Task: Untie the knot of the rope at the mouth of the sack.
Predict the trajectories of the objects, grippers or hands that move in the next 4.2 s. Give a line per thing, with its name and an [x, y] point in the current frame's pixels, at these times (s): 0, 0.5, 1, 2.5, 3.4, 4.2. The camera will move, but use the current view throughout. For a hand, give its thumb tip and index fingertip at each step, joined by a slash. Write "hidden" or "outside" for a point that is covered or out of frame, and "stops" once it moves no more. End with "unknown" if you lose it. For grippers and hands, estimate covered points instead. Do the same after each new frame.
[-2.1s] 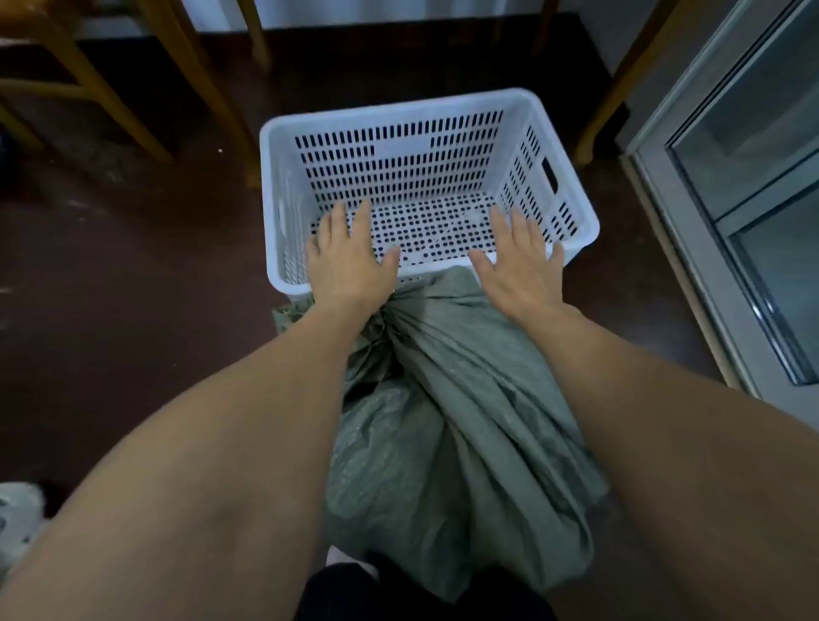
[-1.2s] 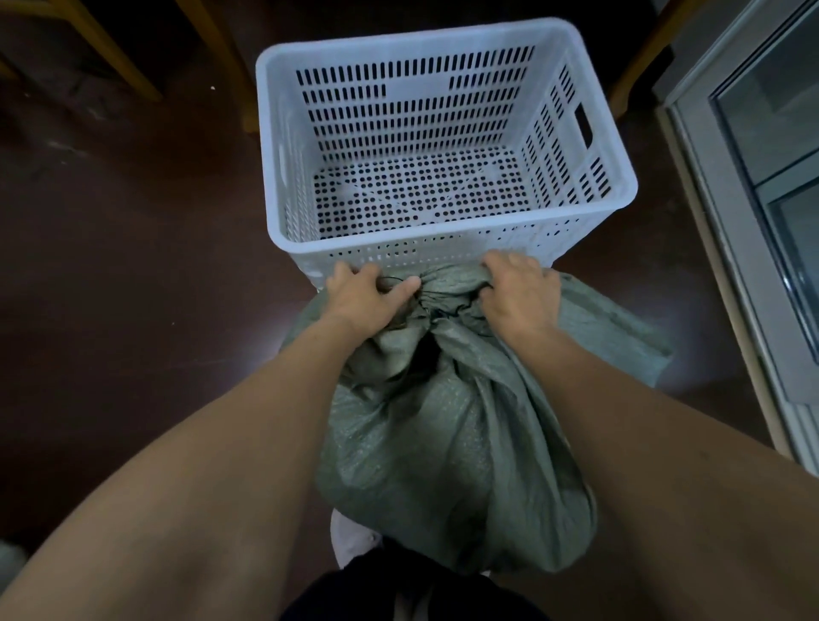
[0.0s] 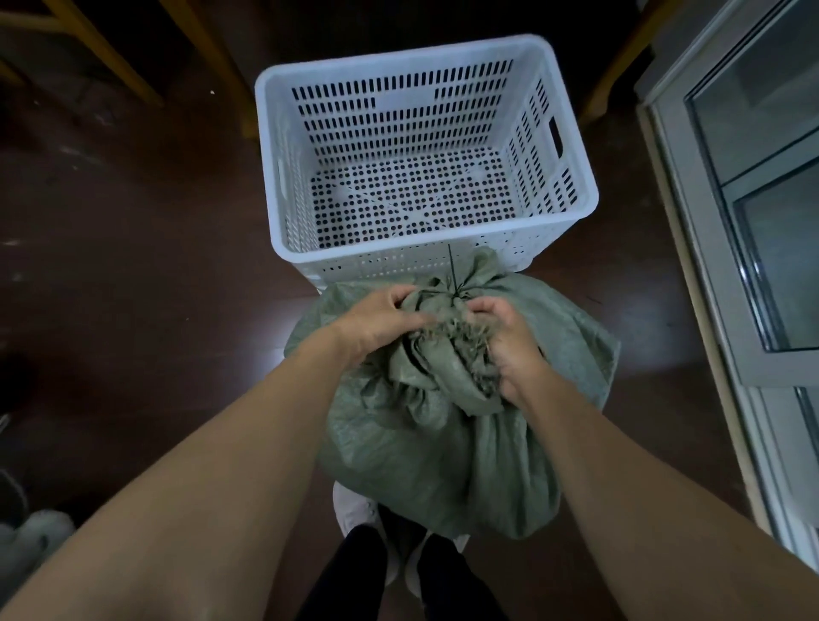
green woven sack: [448, 397] [450, 387] [450, 394] [449, 385] [447, 370] [434, 71]
thin black tie cord: [453, 282] [435, 285] [440, 298] [454, 309] [448, 278] hidden
left hand: [442, 320]/[437, 296] [436, 298]/[426, 292] [439, 302]/[437, 304] [427, 340]/[437, 332] [445, 299]/[452, 257] [421, 236]/[417, 195]
right hand: [461, 315]/[460, 308] [436, 336]/[436, 299] [452, 337]/[456, 306] [452, 332]/[460, 328] [461, 298]/[468, 288] [533, 238]/[522, 220]

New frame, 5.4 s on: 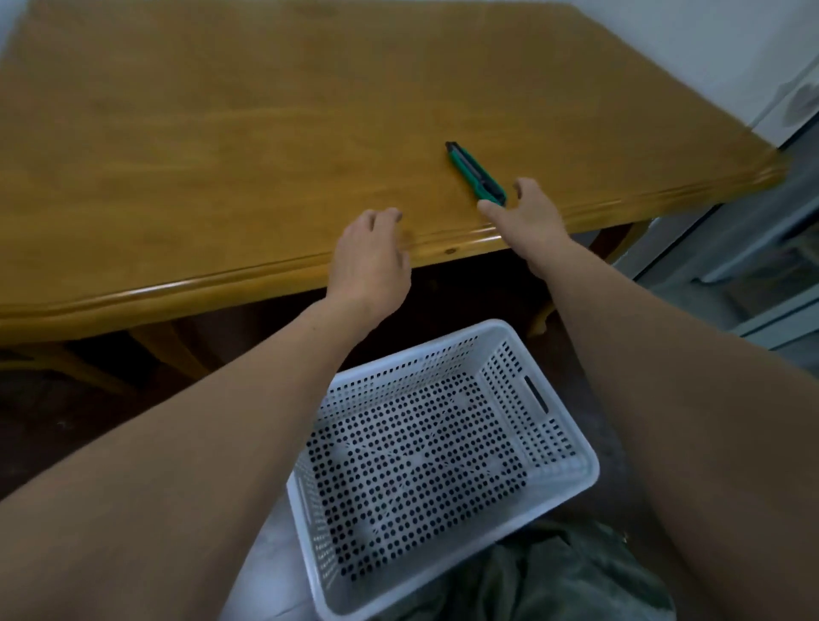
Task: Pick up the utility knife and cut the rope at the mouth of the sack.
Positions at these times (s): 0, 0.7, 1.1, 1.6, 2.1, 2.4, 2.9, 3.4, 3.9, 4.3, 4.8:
green woven sack: [550, 579] [550, 579] [550, 579] [550, 579] outside outside outside outside outside outside outside
green utility knife: [476, 175] [487, 218] [604, 573] outside outside outside outside outside outside outside outside
left hand: [401, 244]/[393, 202] [419, 230]/[406, 216] [525, 502]/[533, 530] outside outside outside outside outside outside outside outside
right hand: [482, 196]/[518, 175] [488, 243]/[502, 239] [581, 616]/[579, 576] outside outside outside outside outside outside outside outside

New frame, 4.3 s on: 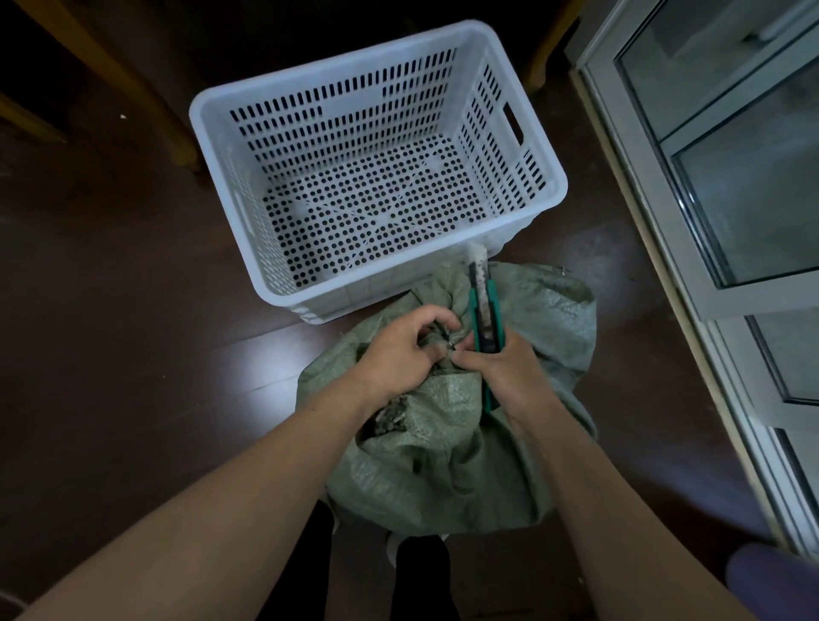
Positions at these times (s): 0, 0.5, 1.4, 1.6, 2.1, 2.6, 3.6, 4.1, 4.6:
green utility knife: [486, 327] [516, 319] [523, 304] [549, 316] [538, 390] [543, 390] [536, 388] [542, 424] [587, 362]
thin black tie cord: [444, 333] [460, 335] [459, 325] [461, 333] [449, 332] [447, 334] [451, 328] [456, 343] hidden
left hand: [446, 346]/[464, 331] [469, 349]/[474, 321] [478, 345]/[466, 319] [484, 349]/[471, 322] [476, 356]/[467, 326] [479, 355]/[467, 326] [486, 344]/[470, 317] [491, 363]/[480, 330] [447, 341]/[431, 323]
right hand: [447, 356]/[457, 346] [466, 343]/[489, 328] [480, 327]/[496, 316] [549, 305]/[530, 330] [533, 401]/[536, 361] [537, 401]/[541, 365] [520, 397]/[541, 376] [501, 419]/[530, 413] [543, 369]/[577, 381]

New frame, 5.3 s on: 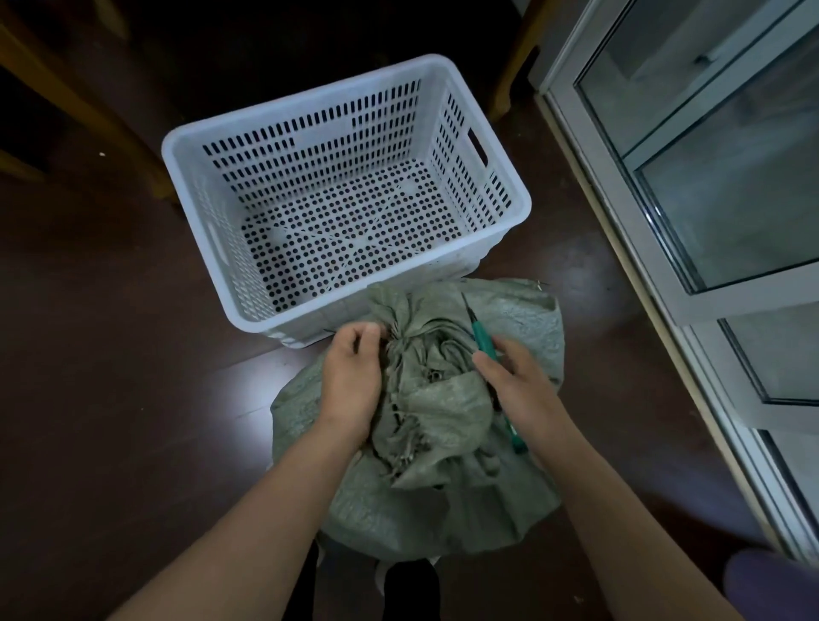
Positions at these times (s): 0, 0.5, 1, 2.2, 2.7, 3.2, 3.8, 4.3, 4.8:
green woven sack: [425, 416] [420, 422] [420, 422] [420, 422] [449, 400] [430, 397] [459, 384] stops
green utility knife: [493, 371] [483, 346] [402, 324] [600, 336] [613, 369] [545, 388] [558, 379] [539, 353] [541, 354]
thin black tie cord: hidden [247, 315] [281, 367] [281, 367] [281, 367] hidden hidden hidden hidden
left hand: [372, 322]/[386, 333] [275, 319]/[282, 319] [230, 380]/[228, 346] [516, 335]/[506, 317] [601, 399]/[572, 360] [497, 398]/[503, 377] [541, 389]/[537, 369] [497, 380]/[495, 345] [484, 409]/[448, 346]
right hand: [471, 348]/[471, 346] [477, 332]/[463, 336] [399, 312]/[388, 332] [597, 339]/[586, 335] [616, 377]/[605, 365] [542, 400]/[539, 387] [561, 391]/[554, 380] [546, 363]/[546, 356] [494, 356]/[494, 313]

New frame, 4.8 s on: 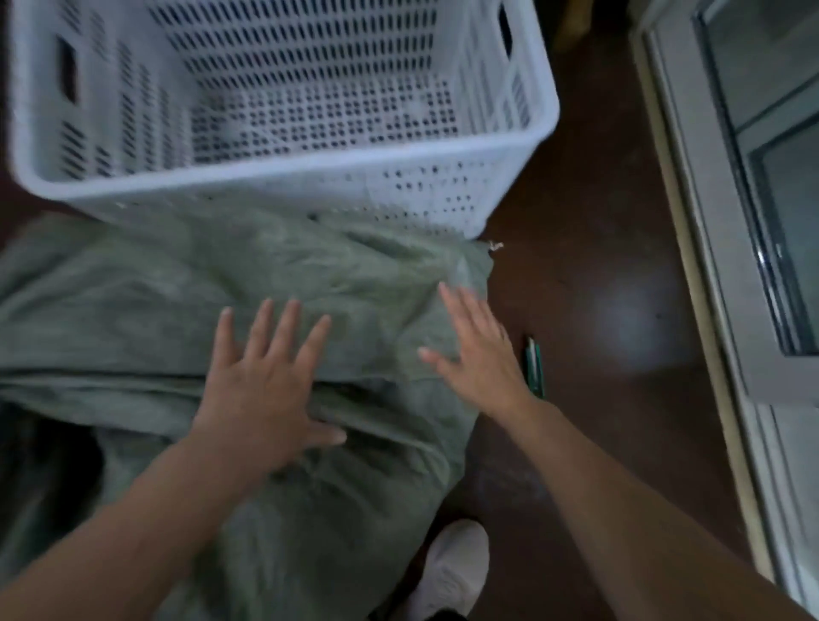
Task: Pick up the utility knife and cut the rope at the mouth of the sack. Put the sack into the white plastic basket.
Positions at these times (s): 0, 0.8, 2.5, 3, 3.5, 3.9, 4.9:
green woven sack: [243, 391] [179, 439] outside [276, 175] [220, 202] outside [224, 29]
left hand: [354, 424]/[327, 300] [16, 395]/[46, 358] outside outside [256, 229]/[232, 182] outside outside
right hand: [418, 345]/[442, 279] [185, 482]/[200, 324] outside [305, 76]/[305, 89] [325, 103]/[339, 122] outside outside

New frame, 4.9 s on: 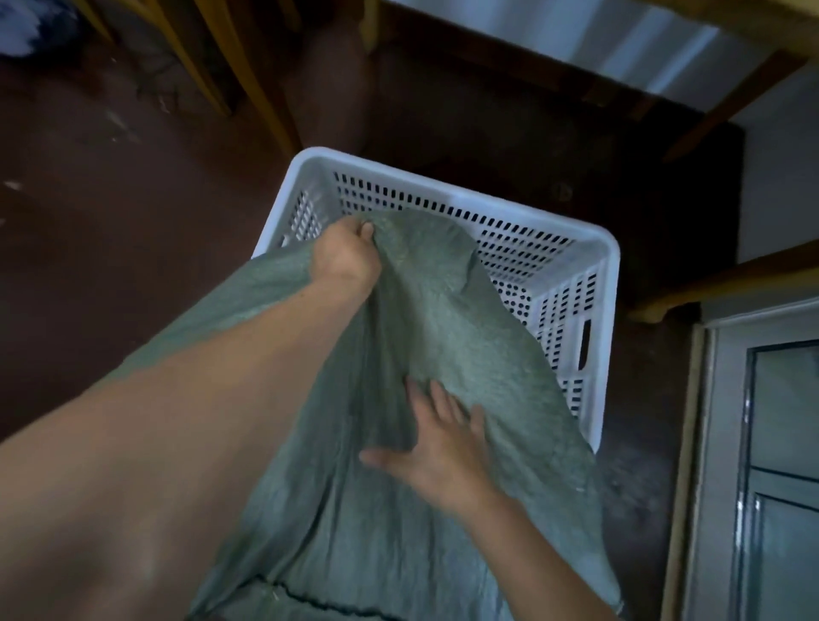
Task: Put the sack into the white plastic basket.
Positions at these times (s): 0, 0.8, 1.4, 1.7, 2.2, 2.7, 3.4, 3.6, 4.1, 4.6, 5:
green woven sack: [397, 416] [336, 302] [337, 311] [322, 309] [357, 136] [373, 56] [428, 198] [400, 206] hidden hidden hidden
left hand: [361, 223]/[370, 232] [395, 361]/[388, 248] [298, 237]/[336, 209] [295, 223]/[309, 180] outside unknown
right hand: [360, 450]/[407, 377] [473, 156]/[503, 153] [492, 415]/[494, 438] [456, 434]/[485, 426] outside [711, 1]/[705, 70] [669, 289]/[629, 146] [575, 280]/[623, 274] unknown

